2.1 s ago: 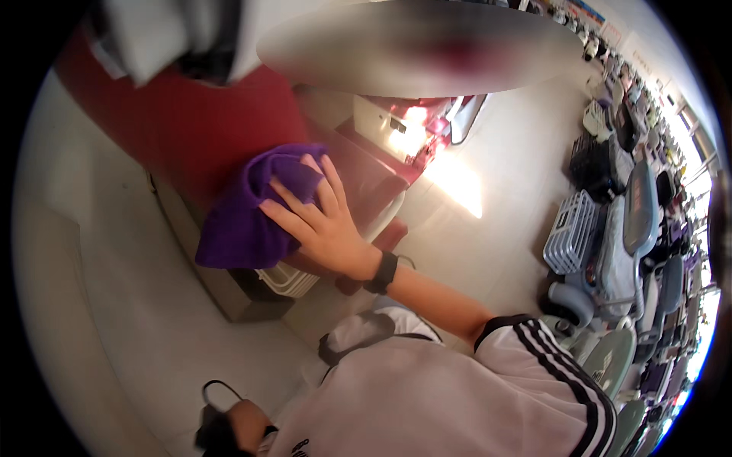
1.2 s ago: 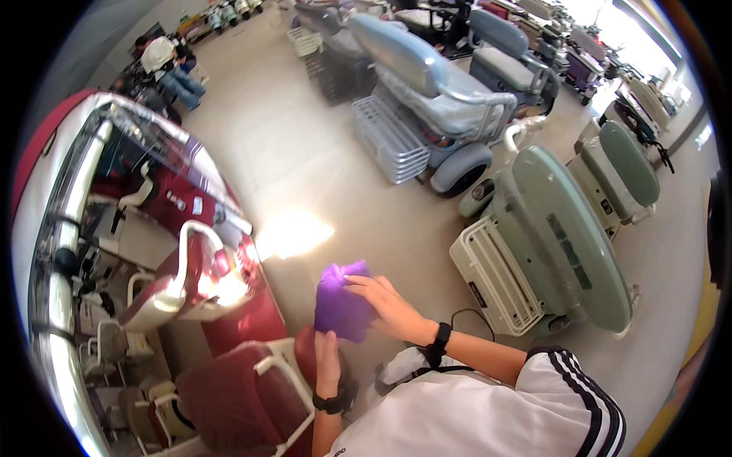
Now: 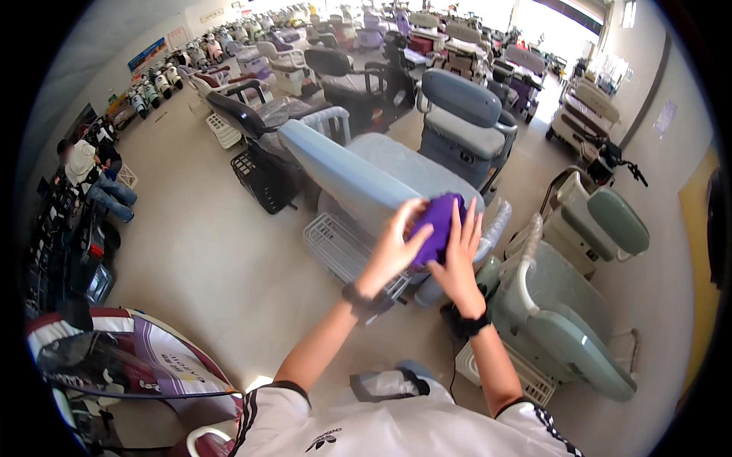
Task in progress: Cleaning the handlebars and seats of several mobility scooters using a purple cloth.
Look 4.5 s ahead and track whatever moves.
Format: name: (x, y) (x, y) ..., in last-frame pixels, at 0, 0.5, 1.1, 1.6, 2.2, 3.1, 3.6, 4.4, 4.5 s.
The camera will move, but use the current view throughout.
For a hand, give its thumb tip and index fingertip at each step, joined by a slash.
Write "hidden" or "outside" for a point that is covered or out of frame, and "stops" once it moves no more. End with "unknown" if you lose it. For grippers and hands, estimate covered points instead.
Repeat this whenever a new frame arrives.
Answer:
purple cloth: (438, 228) (388, 197) (338, 167) (295, 139) (350, 166) (428, 233) (433, 242) (350, 174) (348, 173)
left hand: (425, 215)/(420, 194) (358, 183)/(361, 166) (316, 151)/(323, 139) (276, 127)/(279, 118) (349, 180)/(360, 156) (418, 268)/(442, 223) (425, 268)/(451, 229) (336, 187)/(343, 152) (334, 186)/(340, 152)
right hand: (434, 250)/(456, 197) (376, 207)/(386, 177) (333, 174)/(343, 150) (288, 138)/(297, 122) (335, 185)/(352, 156) (415, 247)/(437, 230) (430, 252)/(452, 236) (347, 188)/(349, 158) (345, 188)/(347, 157)

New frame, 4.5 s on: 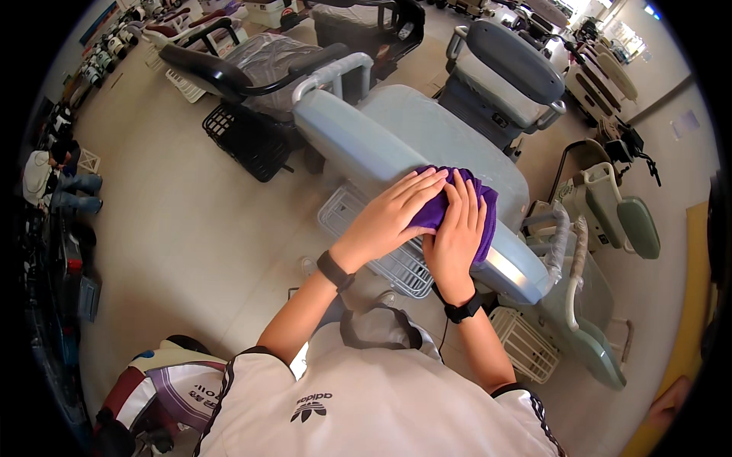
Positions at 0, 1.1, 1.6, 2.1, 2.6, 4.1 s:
purple cloth: (453, 208) (328, 119) (322, 117) (312, 117) (315, 107) (311, 115)
left hand: (426, 223)/(448, 177) (297, 127)/(299, 101) (290, 122)/(296, 100) (292, 113)/(303, 95) (296, 99)/(308, 87) (125, 48)/(133, 45)
right hand: (435, 218)/(449, 179) (309, 123)/(309, 99) (302, 120)/(307, 99) (303, 118)/(311, 99) (308, 102)/(316, 86) (313, 131)/(321, 93)

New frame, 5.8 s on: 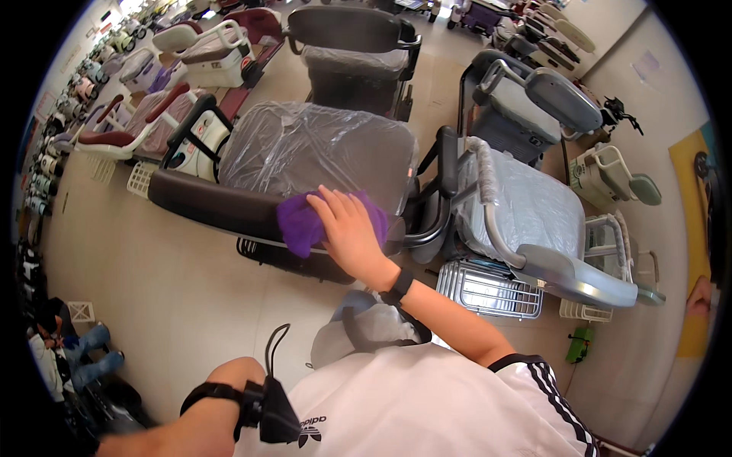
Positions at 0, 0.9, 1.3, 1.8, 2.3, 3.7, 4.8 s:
purple cloth: (328, 222) (321, 216) (328, 218) (265, 206) (293, 217) (213, 198) (201, 194)
right hand: (320, 237)/(308, 195) (316, 229)/(313, 191) (329, 228)/(323, 190) (253, 218)/(245, 178) (297, 242)/(291, 194) (201, 207)/(200, 175) (196, 205)/(193, 168)

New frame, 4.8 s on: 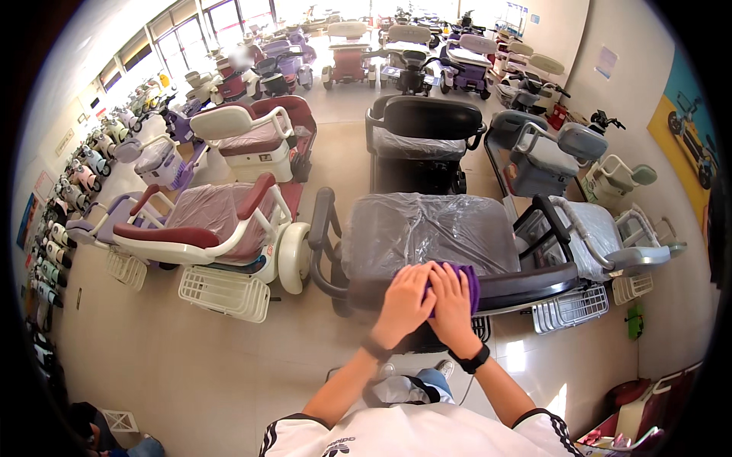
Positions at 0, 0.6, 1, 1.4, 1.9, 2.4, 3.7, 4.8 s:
purple cloth: (448, 289) (379, 288) (422, 290) (525, 282) (551, 276) (512, 287) (387, 295) (340, 289)
left hand: (423, 287)/(425, 260) (350, 297)/(347, 270) (418, 302)/(402, 277) (535, 295)/(525, 264) (556, 295)/(552, 264) (507, 299)/(505, 268) (358, 297)/(355, 274) (324, 268)/(334, 257)
right hand: (419, 305)/(424, 266) (360, 301)/(351, 278) (425, 316)/(411, 290) (529, 297)/(526, 277) (551, 289)/(549, 273) (499, 300)/(503, 274) (362, 306)/(358, 280) (327, 282)/(337, 263)

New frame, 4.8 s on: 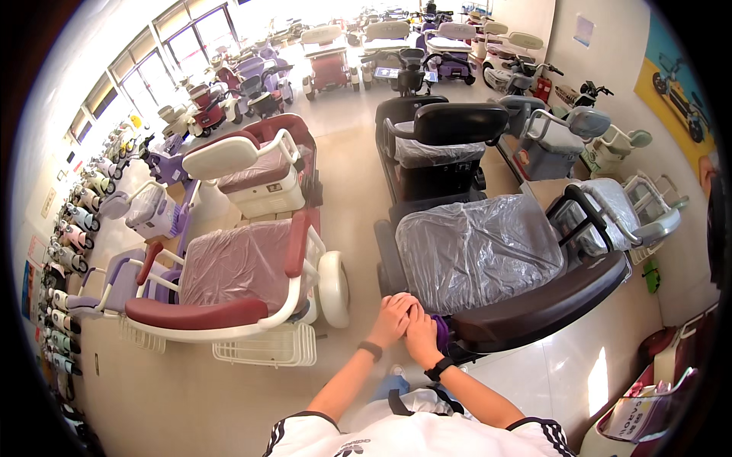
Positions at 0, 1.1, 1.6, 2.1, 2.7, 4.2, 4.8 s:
purple cloth: (428, 328) (432, 328) (428, 318) (406, 282) (396, 246) (397, 273) (423, 328)
left hand: (409, 312)/(416, 298) (420, 333)/(422, 313) (414, 317)/(423, 300) (398, 281)/(410, 265) (381, 244)/(381, 222) (385, 273)/(384, 252) (411, 326)/(409, 299)
right hand: (406, 323)/(414, 301) (423, 336)/(420, 315) (411, 327)/(418, 303) (397, 299)/(408, 268) (386, 259)/(379, 228) (393, 292)/(387, 259) (416, 335)/(412, 310)

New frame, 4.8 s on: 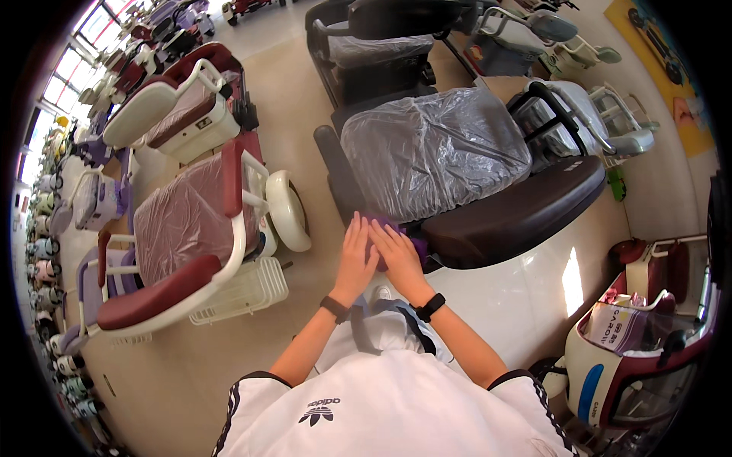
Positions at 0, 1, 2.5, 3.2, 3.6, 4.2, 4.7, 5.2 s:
purple cloth: (390, 243) (257, 262) (176, 300) (132, 319) (137, 317) (163, 300) (164, 299) (140, 314)
left hand: (376, 243)/(368, 212) (256, 266)/(241, 243) (166, 322)/(157, 309) (120, 331)/(113, 322) (130, 322)/(114, 307) (168, 311)/(146, 289) (169, 310)/(148, 291) (138, 320)/(124, 300)
right hand: (383, 252)/(374, 225) (282, 270)/(248, 245) (193, 314)/(166, 305) (140, 332)/(115, 319) (148, 327)/(117, 311) (173, 313)/(151, 296) (175, 310)/(157, 291) (150, 320)/(130, 299)

